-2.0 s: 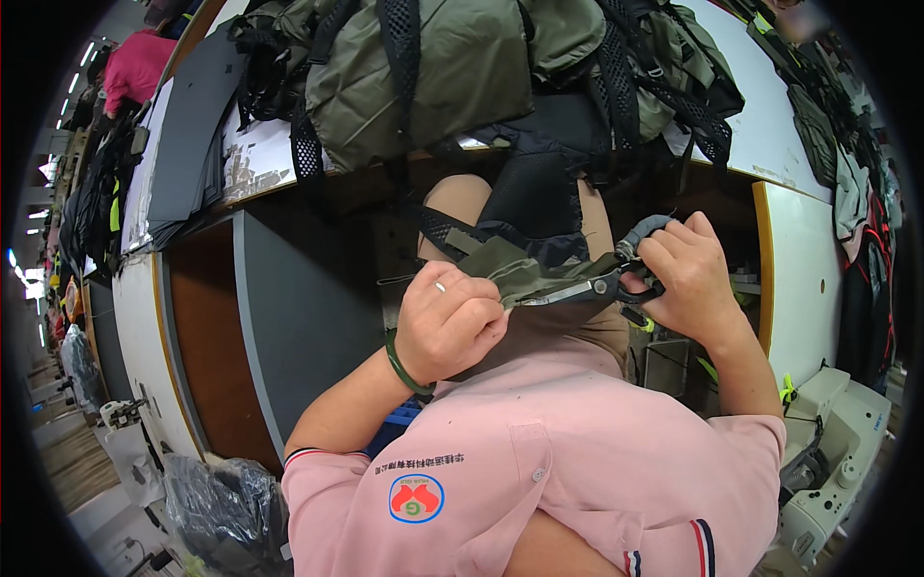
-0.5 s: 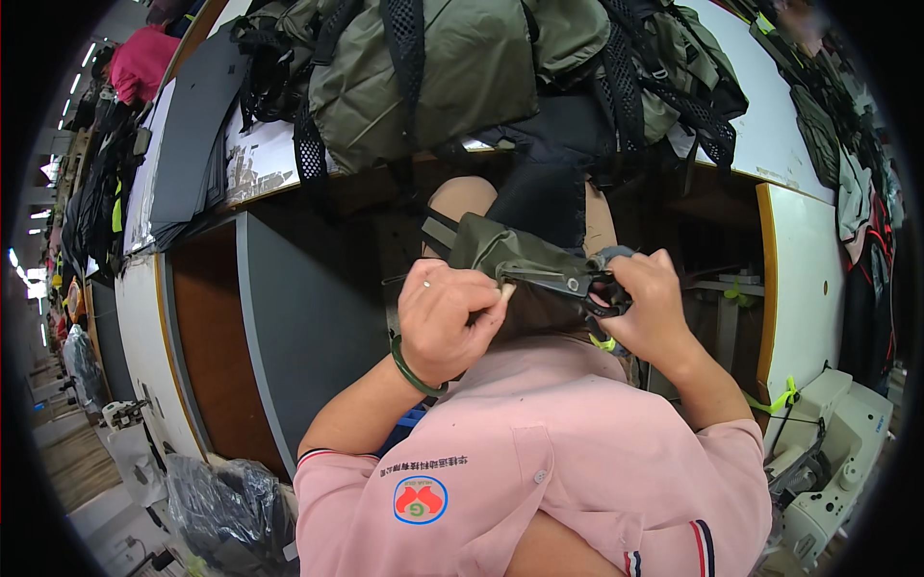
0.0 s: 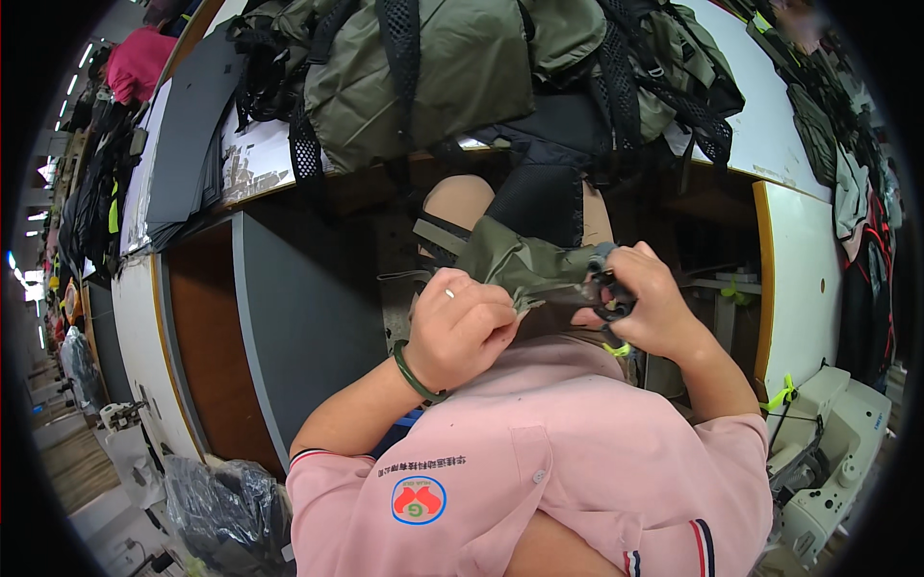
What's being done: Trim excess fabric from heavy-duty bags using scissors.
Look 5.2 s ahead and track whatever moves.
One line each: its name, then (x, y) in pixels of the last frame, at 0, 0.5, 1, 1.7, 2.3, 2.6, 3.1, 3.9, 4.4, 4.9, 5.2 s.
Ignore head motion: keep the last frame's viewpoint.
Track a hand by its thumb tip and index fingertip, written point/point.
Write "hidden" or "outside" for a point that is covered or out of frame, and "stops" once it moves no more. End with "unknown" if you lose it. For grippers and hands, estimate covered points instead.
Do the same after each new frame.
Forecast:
large black-handled scissors: (595, 288) (595, 269) (617, 273) (614, 249) (602, 252) (607, 256) (608, 255) (601, 256) (628, 226) (598, 281) (592, 284)
olive green bag with black straps: (527, 267) (519, 289) (525, 293) (529, 292) (520, 292) (522, 292) (524, 292) (528, 294) (532, 294) (523, 282) (525, 285)
left hand: (512, 312)/(509, 316) (512, 315)/(526, 297) (518, 307)/(535, 286) (523, 310)/(537, 287) (506, 313)/(505, 282) (505, 308)/(504, 277) unknown
right hand: (586, 311)/(612, 291) (599, 283)/(620, 268) (647, 273)/(665, 252) (610, 282)/(637, 252) (575, 288)/(595, 267) (632, 240)/(656, 230) (643, 232)/(660, 227) (642, 234)/(649, 225) (622, 255)/(648, 232) (605, 296)/(624, 266) (620, 280)/(636, 255)

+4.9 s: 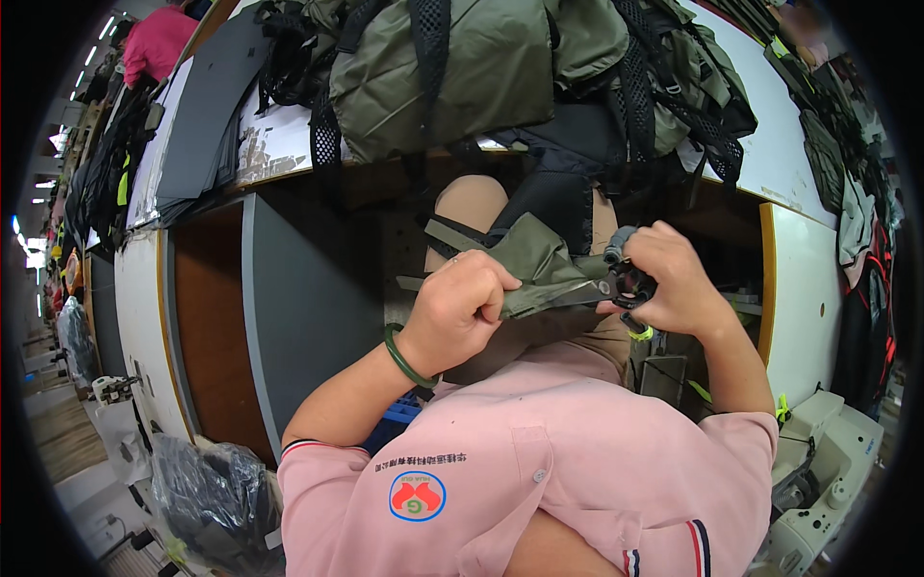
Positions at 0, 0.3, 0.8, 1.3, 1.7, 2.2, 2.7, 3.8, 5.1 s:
large black-handled scissors: (606, 286) (601, 288) (610, 268) (640, 282) (667, 289) (622, 325) (636, 304) (602, 78) (665, 257)
olive green bag with black straps: (534, 281) (536, 284) (537, 282) (550, 282) (564, 279) (542, 277) (550, 276) hidden hidden
olive green bag with black straps: hidden hidden hidden hidden hidden hidden hidden outside (588, 135)
left hand: (495, 307)/(480, 315) (497, 312)/(483, 312) (496, 313)/(480, 313) (451, 342)/(451, 347) (494, 363)/(504, 330) (538, 313)/(537, 315) (533, 322)/(522, 327) (345, 499)/(360, 500) (469, 114)/(470, 107)
right hand: (613, 301)/(633, 273) (628, 286)/(646, 261) (625, 282)/(649, 259) (633, 302)/(637, 284) (640, 303)/(654, 287) (606, 354)/(613, 330) (641, 330)/(672, 295) (577, 102)/(599, 96) (629, 270)/(646, 262)

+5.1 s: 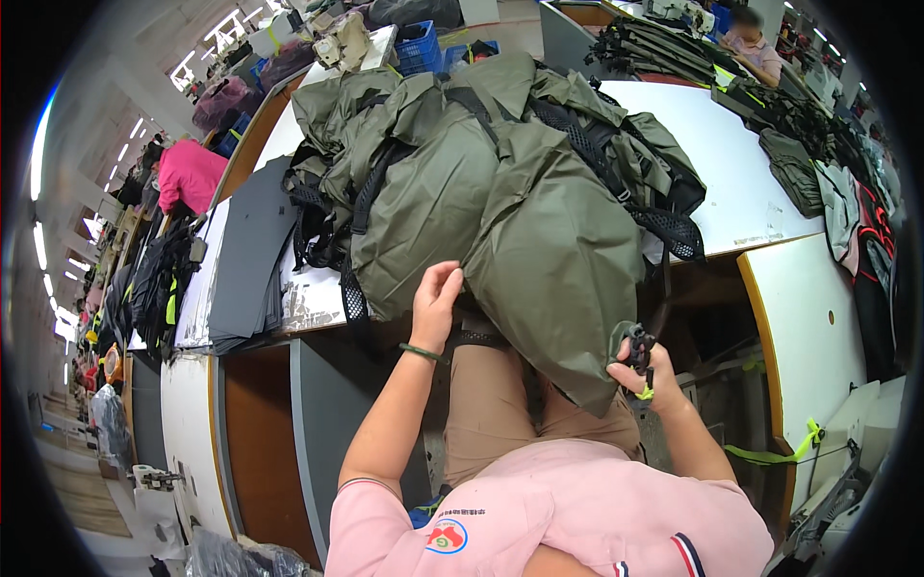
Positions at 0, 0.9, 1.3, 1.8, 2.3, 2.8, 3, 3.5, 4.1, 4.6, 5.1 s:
large black-handled scissors: (638, 351) (590, 234) (640, 266) (657, 279) (673, 263) (612, 321) (630, 320) (643, 332) (646, 377) (641, 385) (634, 344)
olive green bag with black straps: (556, 267) (512, 347) (505, 391) (531, 402) (526, 389) (521, 410) (523, 408) (521, 405) (521, 404) (521, 405) (538, 421)
left hand: (458, 272)/(460, 264) (418, 414)/(421, 410) (417, 386)/(412, 367) (527, 379)/(526, 367) (490, 341)/(485, 332) (540, 394)/(535, 381) (538, 405)/(543, 396) (530, 415)/(544, 411) (527, 425)/(538, 421) (527, 431)/(539, 427) (527, 400)/(552, 374)
right hand: (608, 371)/(622, 360) (554, 273)/(568, 266) (583, 325)/(599, 312) (600, 326)/(617, 315) (613, 299)/(628, 274) (581, 363)/(590, 344) (597, 363)/(605, 339) (612, 369)/(617, 350) (667, 385)/(677, 349) (669, 383)/(675, 358) (655, 342)/(665, 319)

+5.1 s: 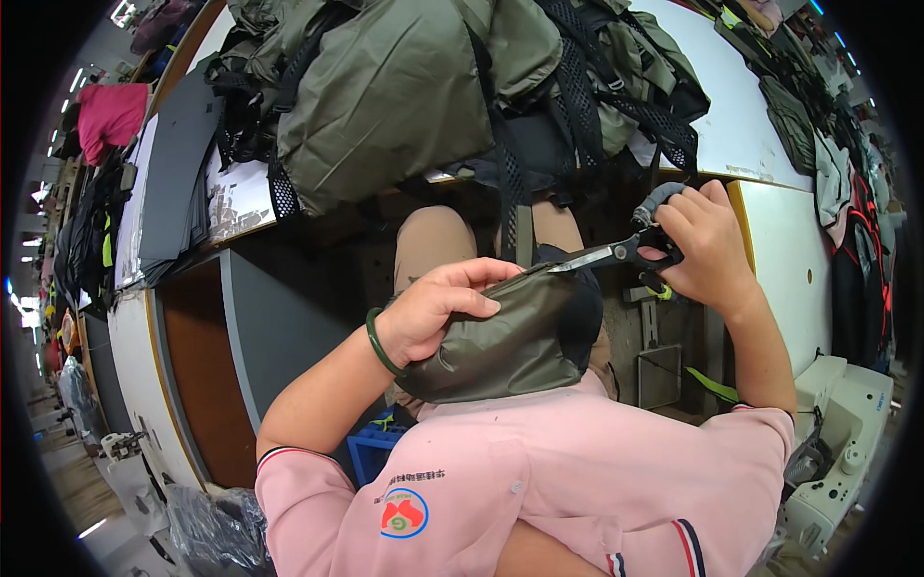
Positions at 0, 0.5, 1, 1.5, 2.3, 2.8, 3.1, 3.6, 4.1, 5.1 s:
large black-handled scissors: (625, 251) (607, 250) (625, 231) (619, 240) (589, 235) (589, 276) (586, 282) stops
left hand: (494, 309)/(524, 277) (497, 306)/(531, 270) (493, 311)/(528, 274) (496, 313)/(531, 277) (506, 328)/(496, 310) (520, 331)/(509, 318) (522, 333)/(515, 321) (524, 334)/(520, 324) (514, 300)/(512, 308) (511, 292)/(509, 303)
right hand: (649, 253)/(667, 228) (641, 236)/(661, 225) (645, 244)/(667, 216) (644, 251)/(661, 226) (567, 291)/(572, 265) (617, 307)/(636, 251) (617, 309)/(636, 260) (588, 312)/(607, 283) (591, 324)/(613, 289) (616, 297)/(632, 263)

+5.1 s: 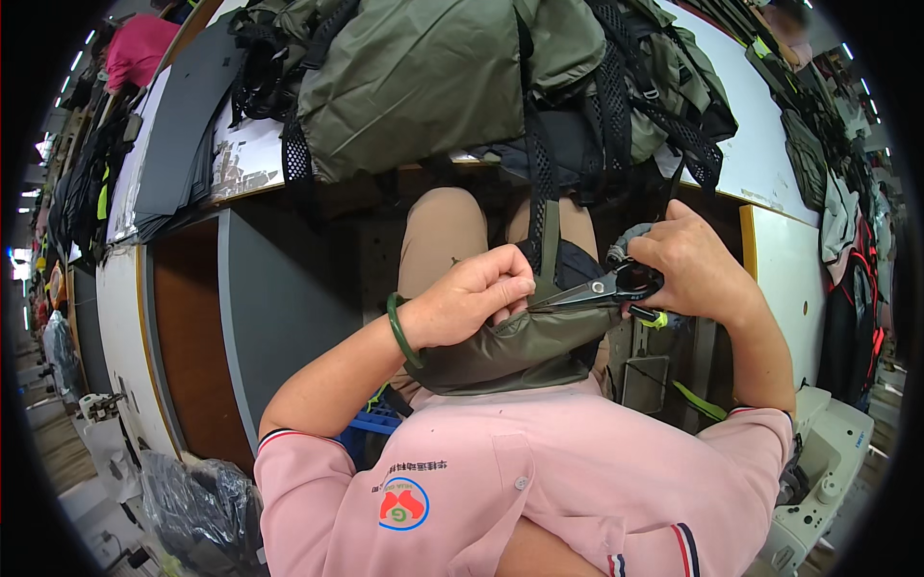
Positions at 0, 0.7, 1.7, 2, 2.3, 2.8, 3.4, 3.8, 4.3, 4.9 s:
large black-handled scissors: (603, 287) (621, 316) (648, 316) (615, 303) (606, 298) (607, 299) (616, 321) (632, 308) (597, 313) (588, 318)
olive green bag with black straps: (517, 339) (508, 306) (522, 307) (515, 311) (512, 311) (510, 311) (504, 319) (517, 334) (509, 330) (504, 328)
left hand: (532, 285)/(528, 296) (504, 329)/(498, 332) (497, 332)/(487, 335) (513, 338)/(506, 340) (520, 338)/(511, 341) (520, 334)/(510, 335) (458, 312)/(460, 301) (470, 328)/(466, 321) (460, 343)/(475, 348) (468, 349)/(481, 355)
right hand: (631, 304)/(652, 272) (614, 355)/(631, 318) (667, 337)/(690, 306) (645, 301)/(665, 277) (641, 292)/(657, 271) (630, 315)/(648, 283) (621, 324)/(643, 310) (633, 313)/(652, 301) (619, 324)/(646, 296) (616, 330)/(643, 300)

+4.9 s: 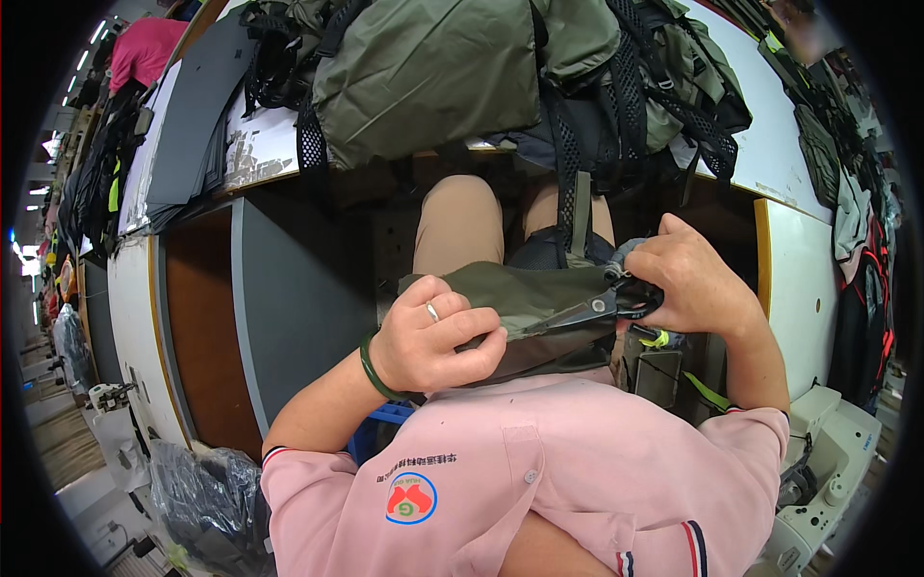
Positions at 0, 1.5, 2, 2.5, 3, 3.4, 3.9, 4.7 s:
large black-handled scissors: (603, 306) (600, 269) (603, 273) (606, 270) (601, 259) (599, 261) (604, 234) (611, 229)
olive green bag with black straps: (520, 314) (521, 339) (524, 341) (523, 339) (520, 332) stops
left hand: (484, 335)/(497, 341) (503, 317)/(523, 305) (505, 318)/(526, 308) (504, 316)/(527, 307) (493, 301)/(516, 288) unknown
right hand: (631, 318)/(659, 288) (632, 250)/(653, 226) (636, 246)/(657, 229) (631, 243)/(657, 225) (628, 246)/(653, 224) (626, 243)/(651, 221) (625, 234)/(646, 210) (582, 283)/(591, 241)

